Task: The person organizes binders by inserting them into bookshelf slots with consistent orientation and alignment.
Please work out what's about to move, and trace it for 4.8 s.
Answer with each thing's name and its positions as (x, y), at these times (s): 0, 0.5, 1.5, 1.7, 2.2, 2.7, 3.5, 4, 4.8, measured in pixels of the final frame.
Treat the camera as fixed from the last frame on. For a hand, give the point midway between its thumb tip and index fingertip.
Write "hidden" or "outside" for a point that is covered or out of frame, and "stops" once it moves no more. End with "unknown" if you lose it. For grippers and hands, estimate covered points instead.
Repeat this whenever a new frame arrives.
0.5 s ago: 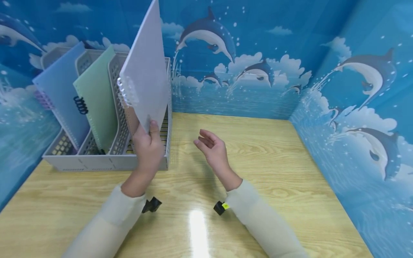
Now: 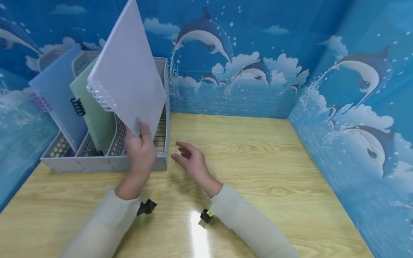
lavender spiral notebook: (129, 75) (130, 77) (139, 83) (140, 86) (146, 91) (150, 94) (155, 96) (157, 100) (159, 101)
left hand: (140, 115) (139, 113) (146, 114) (147, 114) (147, 114) (149, 112) (153, 114) (156, 115) (158, 114)
right hand: (174, 149) (165, 154) (160, 156) stops

